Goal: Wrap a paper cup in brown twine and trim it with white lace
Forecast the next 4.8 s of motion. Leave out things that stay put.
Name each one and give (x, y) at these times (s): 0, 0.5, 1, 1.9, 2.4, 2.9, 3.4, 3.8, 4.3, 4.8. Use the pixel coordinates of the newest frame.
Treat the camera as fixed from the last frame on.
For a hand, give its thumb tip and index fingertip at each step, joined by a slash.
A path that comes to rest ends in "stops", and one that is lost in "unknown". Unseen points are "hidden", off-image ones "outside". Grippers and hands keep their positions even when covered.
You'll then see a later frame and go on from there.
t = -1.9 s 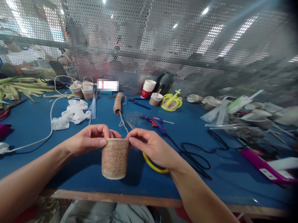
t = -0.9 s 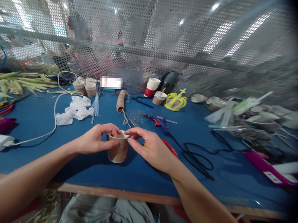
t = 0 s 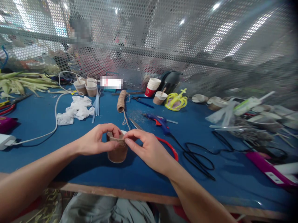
twine-wrapped paper cup: (117, 148) (116, 147) (118, 144) (113, 127) (115, 132) stops
blue hot glue gun: (160, 121) (160, 121) (160, 121) (160, 121) (158, 121) (161, 117) (156, 128) (150, 136) (151, 135) (151, 134)
brown twine strand: (128, 130) (126, 131) (133, 128) (131, 142) stops
left hand: (119, 144)/(118, 142) (120, 140)/(117, 142) (119, 133)/(115, 136) (110, 122)/(107, 125) (109, 127)/(107, 130) (115, 130)/(113, 131) (115, 126)/(111, 129) (116, 127)/(113, 129) stops
right hand: (127, 139)/(122, 141) (124, 139)/(119, 140) (134, 135)/(131, 136) (136, 137)/(129, 136) (157, 121)/(163, 125) (156, 120)/(158, 123) (142, 136)/(142, 140) (139, 142)/(142, 148) (141, 140)/(144, 148) (142, 139)/(153, 155)

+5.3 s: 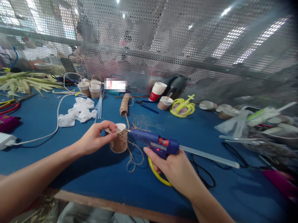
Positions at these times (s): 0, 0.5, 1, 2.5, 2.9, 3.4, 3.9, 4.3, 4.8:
twine-wrapped paper cup: (119, 139) (119, 139) (118, 138) (120, 148) (118, 158) (119, 161) (118, 161) (118, 160) (102, 167)
blue hot glue gun: (156, 144) (156, 144) (170, 127) (167, 131) stops
brown twine strand: (132, 153) (132, 153) (131, 151) (133, 139) (131, 142) (129, 143) (126, 143) (126, 142) (133, 126)
left hand: (117, 133)/(115, 135) (117, 134)/(115, 135) (115, 132)/(113, 134) (116, 143)/(115, 146) (118, 148)/(114, 150) (117, 153)/(111, 151) (117, 151)/(116, 155) (119, 150)/(117, 154) (103, 142)/(97, 145)
right hand: (144, 148)/(157, 166) (144, 149)/(155, 166) (160, 129)/(158, 133) (133, 138)/(134, 140) (131, 142)/(128, 145) (129, 147)/(128, 153) (125, 150)/(123, 155) (124, 149)/(122, 154) (136, 122)/(135, 124)

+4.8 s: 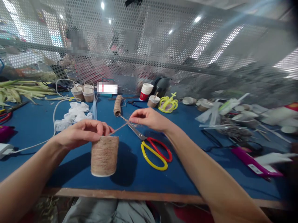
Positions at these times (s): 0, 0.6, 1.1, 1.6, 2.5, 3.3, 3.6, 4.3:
twine-wrapped paper cup: (104, 156) (107, 151) (110, 149) (110, 147) (115, 148) (118, 146) (118, 149) (118, 150)
scissors with red and yellow handles: (144, 139) (144, 139) (144, 139) (150, 146) (164, 150) (155, 157) stops
brown twine strand: (127, 123) (121, 116) (133, 119) (133, 119) (133, 119) (128, 133) (128, 134) (131, 132)
left hand: (103, 136)/(98, 140) (107, 137)/(103, 139) (113, 137)/(109, 141) (112, 136)/(108, 139) (111, 136)/(109, 139) (115, 138)/(112, 142) (116, 139)/(114, 143) (116, 142)/(119, 141)
right hand: (129, 120)/(129, 122) (117, 107)/(122, 99) (148, 132)/(149, 127) (160, 157)/(153, 142) (160, 161)/(158, 149) (124, 138)/(119, 122) (127, 138)/(127, 140) (125, 140)/(122, 142)

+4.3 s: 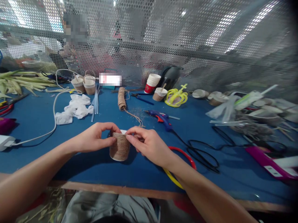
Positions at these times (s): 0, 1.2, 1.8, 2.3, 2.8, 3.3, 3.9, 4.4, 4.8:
twine-wrapped paper cup: (120, 146) (120, 134) (117, 128) stops
blue hot glue gun: (162, 118) (167, 111) (151, 130) (150, 133) stops
brown twine strand: (134, 127) (138, 126) (135, 122) (136, 121) stops
left hand: (118, 138)/(121, 137) (117, 131)/(115, 134) (116, 127)/(114, 128) stops
right hand: (127, 136)/(124, 138) (157, 118)/(159, 124) (142, 137)/(147, 148) (142, 138)/(146, 149) (142, 139)/(142, 146) (143, 139)/(138, 139) (147, 140)/(138, 142) (144, 136)/(139, 137) (144, 140)/(137, 141)

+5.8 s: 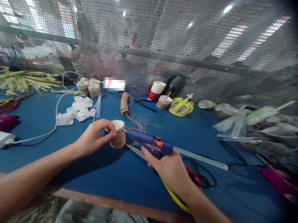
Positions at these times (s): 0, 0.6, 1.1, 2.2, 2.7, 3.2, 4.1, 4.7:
twine-wrapped paper cup: (117, 134) (117, 135) (116, 136) (117, 147) (118, 152) (119, 159) (116, 160) (116, 160)
blue hot glue gun: (151, 143) (153, 137) (170, 117) (165, 129) stops
brown twine strand: (139, 126) (135, 136) (138, 135) (133, 139) (133, 139) (133, 143) (128, 146) (129, 146)
left hand: (116, 133)/(113, 134) (115, 132)/(113, 134) (114, 132)/(112, 134) (118, 143)/(115, 145) (118, 145)/(115, 147) (118, 150)/(116, 150) (118, 152)/(115, 153) (119, 158)/(118, 151)
right hand: (143, 149)/(138, 151) (145, 141)/(148, 154) (166, 117)/(169, 128) (133, 140)/(133, 144) (132, 142)/(128, 138) (132, 146)/(130, 149) (126, 152)/(124, 156) (125, 151)/(123, 155)

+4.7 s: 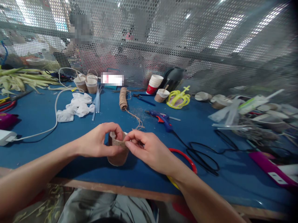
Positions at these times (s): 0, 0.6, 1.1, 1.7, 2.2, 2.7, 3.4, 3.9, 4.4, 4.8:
twine-wrapped paper cup: (118, 150) (119, 149) (119, 148) (119, 147) (117, 149) (119, 153) (114, 137) (115, 131) (115, 128) (111, 122)
scissors with red and yellow handles: (162, 160) (162, 160) (162, 160) (162, 160) (162, 160) (162, 160) (161, 156) (163, 162) (184, 152) (158, 146)
brown twine strand: (130, 137) (131, 136) (131, 136) (131, 135) (129, 135) (133, 128) (137, 128) stops
left hand: (121, 148)/(120, 142) (123, 145)/(124, 139) (114, 128)/(111, 128) (115, 123)/(116, 117) (119, 139)/(119, 143) (120, 136)/(115, 139) (116, 129)/(113, 134) (118, 119)/(112, 112) (117, 117)/(116, 115) (111, 109)/(118, 115)
right hand: (126, 142)/(125, 146) (127, 141)/(125, 145) (127, 139)/(126, 143) (127, 138)/(126, 141) (125, 140)/(123, 144) (138, 127)/(134, 129) (175, 168)/(161, 149) (173, 176)/(163, 157) (194, 166)/(165, 147) (154, 156)/(147, 143)

